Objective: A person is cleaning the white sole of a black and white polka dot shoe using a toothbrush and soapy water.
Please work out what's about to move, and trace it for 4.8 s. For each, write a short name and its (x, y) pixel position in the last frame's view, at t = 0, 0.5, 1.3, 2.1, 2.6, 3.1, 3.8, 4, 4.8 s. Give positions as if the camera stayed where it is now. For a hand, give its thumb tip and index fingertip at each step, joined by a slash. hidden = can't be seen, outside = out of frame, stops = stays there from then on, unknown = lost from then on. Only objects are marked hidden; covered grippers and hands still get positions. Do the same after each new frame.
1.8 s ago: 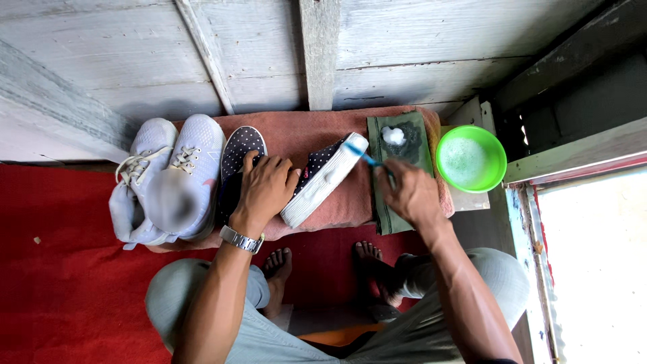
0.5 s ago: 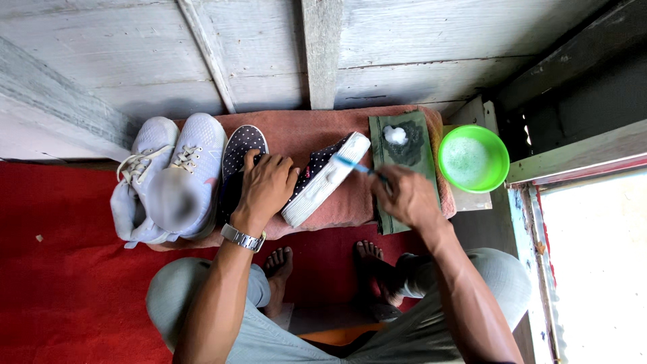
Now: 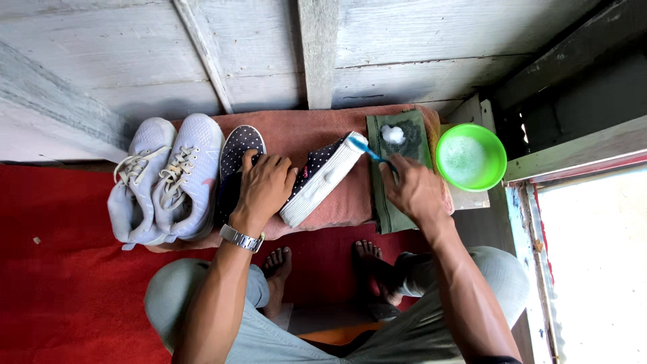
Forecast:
blue toothbrush: (373, 155) (360, 169) (354, 171) (353, 176) (369, 160) (360, 168) (367, 160) (351, 173) (361, 167)
right hand: (384, 168)/(389, 172) (370, 180)/(377, 183) (366, 182)/(367, 188) (367, 189)/(366, 189) (378, 173)/(383, 175) (369, 183)/(373, 186) (378, 173)/(380, 176) (366, 188)/(366, 190) (372, 182)/(372, 178)

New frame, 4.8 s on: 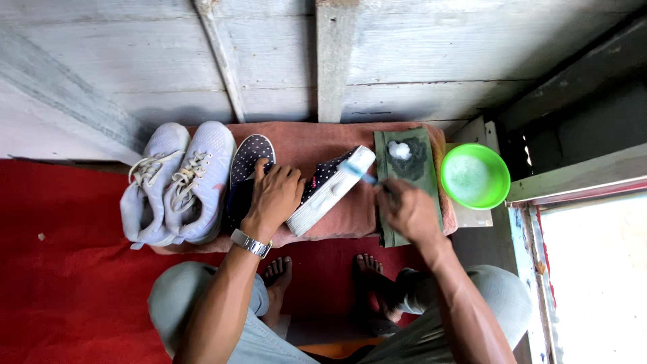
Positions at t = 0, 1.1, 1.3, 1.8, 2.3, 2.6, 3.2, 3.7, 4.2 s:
blue toothbrush: (368, 179) (368, 177) (366, 180) (363, 181) (375, 171) (372, 174) (358, 184) (374, 172) (378, 170)

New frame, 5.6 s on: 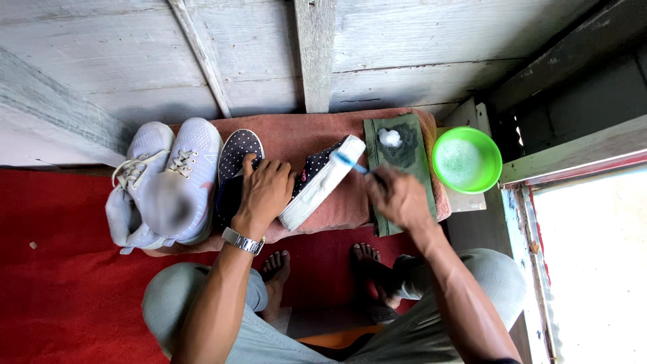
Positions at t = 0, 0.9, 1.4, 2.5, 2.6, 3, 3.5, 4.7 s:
blue toothbrush: (359, 168) (345, 179) (364, 162) (364, 162) (376, 149) (362, 167) (371, 155) (365, 161)
right hand: (366, 184)/(374, 186) (358, 190)/(358, 193) (372, 178)/(378, 179) (371, 175)/(379, 178) (384, 164)/(384, 169) (371, 177)/(374, 180) (376, 168)/(379, 170) (376, 171)/(374, 173)

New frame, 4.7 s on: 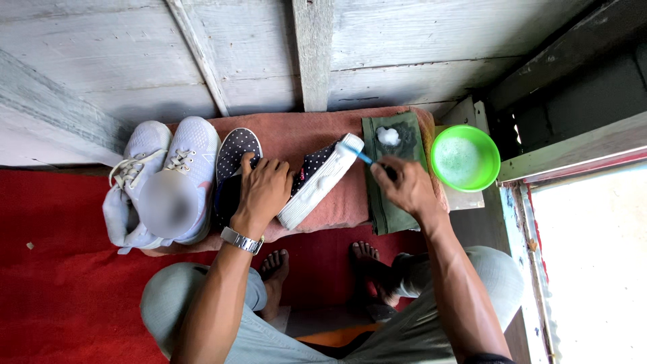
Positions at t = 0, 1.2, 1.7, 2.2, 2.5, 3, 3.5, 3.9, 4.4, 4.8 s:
blue toothbrush: (365, 159) (372, 149) (363, 157) (370, 149) (374, 148) (367, 154) (364, 155) (361, 162) (375, 146) (369, 152)
right hand: (376, 169)/(374, 171) (382, 161)/(381, 162) (376, 169)/(379, 169) (380, 163)/(379, 163) (382, 164)/(382, 164) (377, 165)/(377, 165) (376, 169)/(375, 170) (371, 171)/(372, 170) (384, 160)/(384, 163) (380, 161)/(378, 164)

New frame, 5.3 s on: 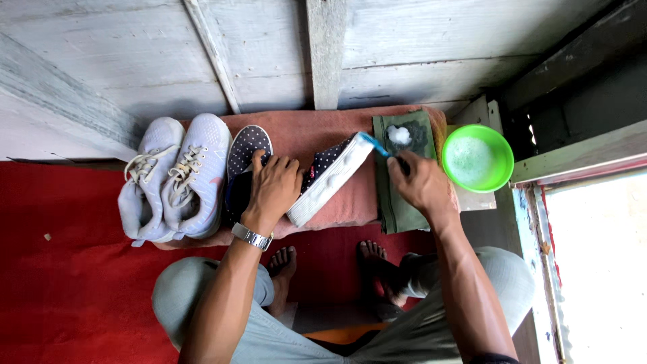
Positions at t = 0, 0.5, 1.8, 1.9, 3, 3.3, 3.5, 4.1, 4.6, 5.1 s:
blue toothbrush: (382, 151) (369, 164) (382, 150) (371, 162) (371, 162) (367, 166) (380, 149) (384, 148) (372, 157) (381, 150)
right hand: (390, 164)/(395, 166) (377, 178)/(379, 182) (393, 165)/(397, 169) (380, 173)/(386, 180) (385, 174)/(385, 174) (380, 177)/(384, 180) (388, 165)/(391, 165) (392, 162)/(395, 165) (384, 169)/(383, 171) (393, 163)/(393, 168)

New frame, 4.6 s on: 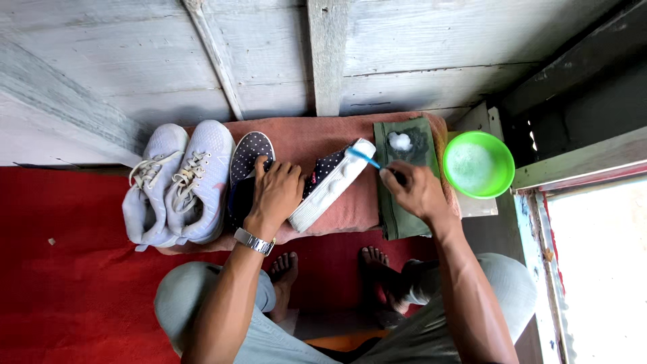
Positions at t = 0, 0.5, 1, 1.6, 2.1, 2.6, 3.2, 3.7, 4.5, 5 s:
blue toothbrush: (373, 163) (383, 157) (380, 157) (389, 155) (385, 152) (383, 155) (391, 150) (384, 157) stops
right hand: (385, 175)/(384, 177) (394, 169)/(394, 175) (391, 167)/(390, 174) (393, 166)/(393, 172) (397, 163)/(395, 170) (392, 166)/(395, 176) (400, 162)/(401, 171) (394, 167)/(394, 177) (389, 170)/(387, 179) (391, 166)/(388, 172)

